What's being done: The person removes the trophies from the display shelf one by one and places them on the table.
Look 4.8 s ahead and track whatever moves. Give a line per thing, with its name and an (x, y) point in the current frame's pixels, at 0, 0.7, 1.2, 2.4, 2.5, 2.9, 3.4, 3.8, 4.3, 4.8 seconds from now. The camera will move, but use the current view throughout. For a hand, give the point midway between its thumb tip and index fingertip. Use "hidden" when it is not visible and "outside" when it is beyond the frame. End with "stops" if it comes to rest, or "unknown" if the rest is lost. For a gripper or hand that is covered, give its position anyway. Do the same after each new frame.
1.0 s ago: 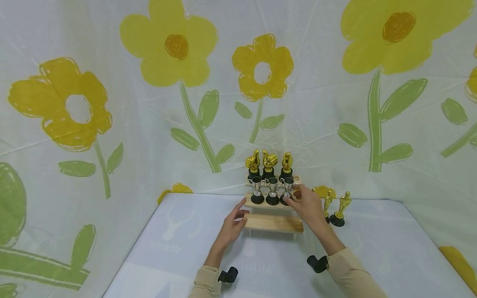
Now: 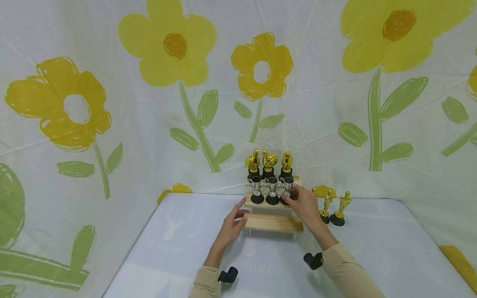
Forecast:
silver cup trophy with black base: (287, 190) (287, 190) (290, 195) (315, 211) (315, 212) (315, 218) (311, 219) stops
right hand: (285, 197) (284, 198) (287, 202) (311, 217) (312, 219) (313, 223) (310, 225) stops

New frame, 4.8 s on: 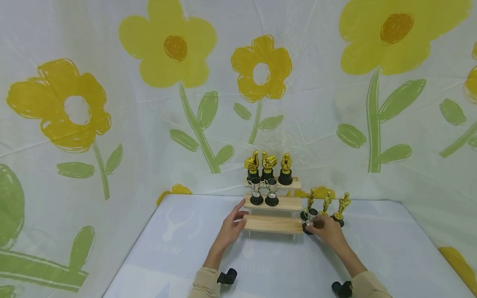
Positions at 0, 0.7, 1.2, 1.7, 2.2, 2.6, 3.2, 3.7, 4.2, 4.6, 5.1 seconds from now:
silver cup trophy with black base: (272, 192) (272, 192) (272, 192) (272, 192) (272, 192) (272, 192) (272, 192) (272, 192) (273, 193) (275, 196) (278, 208)
right hand: (309, 227) (313, 241) (307, 235) (298, 222) (282, 207) (272, 197) (269, 198) (270, 198) (270, 200) (271, 203) (275, 214)

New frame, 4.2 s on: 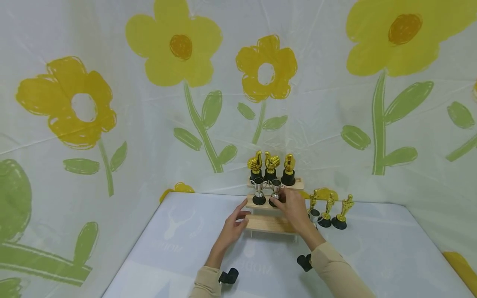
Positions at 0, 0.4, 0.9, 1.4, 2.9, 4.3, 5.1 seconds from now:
silver cup trophy with black base: (275, 193) (278, 196) (280, 208) (291, 224) (328, 227) stops
right hand: (272, 200) (274, 203) (277, 215) (289, 232) (327, 234) (327, 230) (329, 243)

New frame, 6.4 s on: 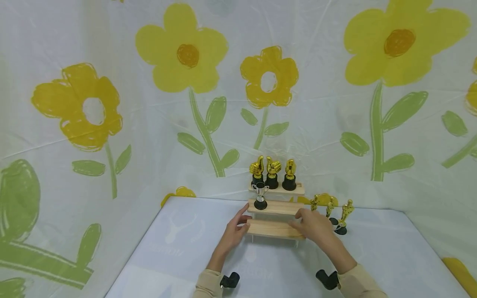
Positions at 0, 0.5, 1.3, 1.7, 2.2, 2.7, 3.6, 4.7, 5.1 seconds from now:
silver cup trophy with black base: (260, 196) (260, 196) (260, 196) (260, 196) (259, 196) (261, 200) (281, 218) (331, 237) (344, 239)
right hand: (292, 222) (273, 205) (259, 201) (258, 202) (258, 203) (260, 207) (280, 225) (330, 243) (343, 244)

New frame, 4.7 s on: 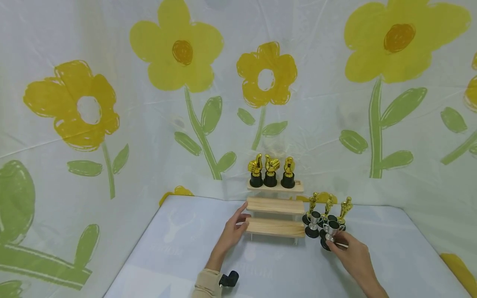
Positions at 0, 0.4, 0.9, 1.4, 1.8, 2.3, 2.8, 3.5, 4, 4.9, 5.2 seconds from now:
silver cup trophy with black base: (330, 235) (344, 236) (347, 231) stops
right hand: (329, 241) (342, 242) (345, 238) (344, 235) (345, 235) (345, 236) (343, 237) (348, 245) (339, 226) (314, 199) (303, 181)

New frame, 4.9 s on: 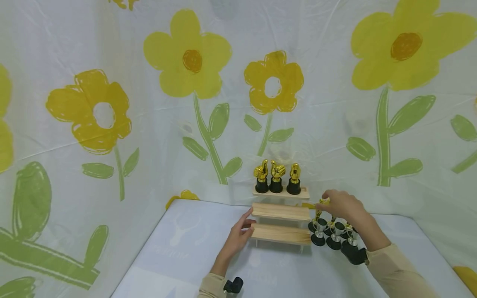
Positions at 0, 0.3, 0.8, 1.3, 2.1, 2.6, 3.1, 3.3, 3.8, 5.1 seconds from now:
gold thumbs-up trophy with black base: (294, 179) (294, 179) (294, 179) (294, 178) (294, 180) (295, 185) (299, 195) (303, 203) (317, 222) (320, 241)
right hand: (320, 205) (308, 186) (297, 180) (291, 180) (292, 182) (293, 186) (296, 199) (301, 208) (314, 227) (319, 245)

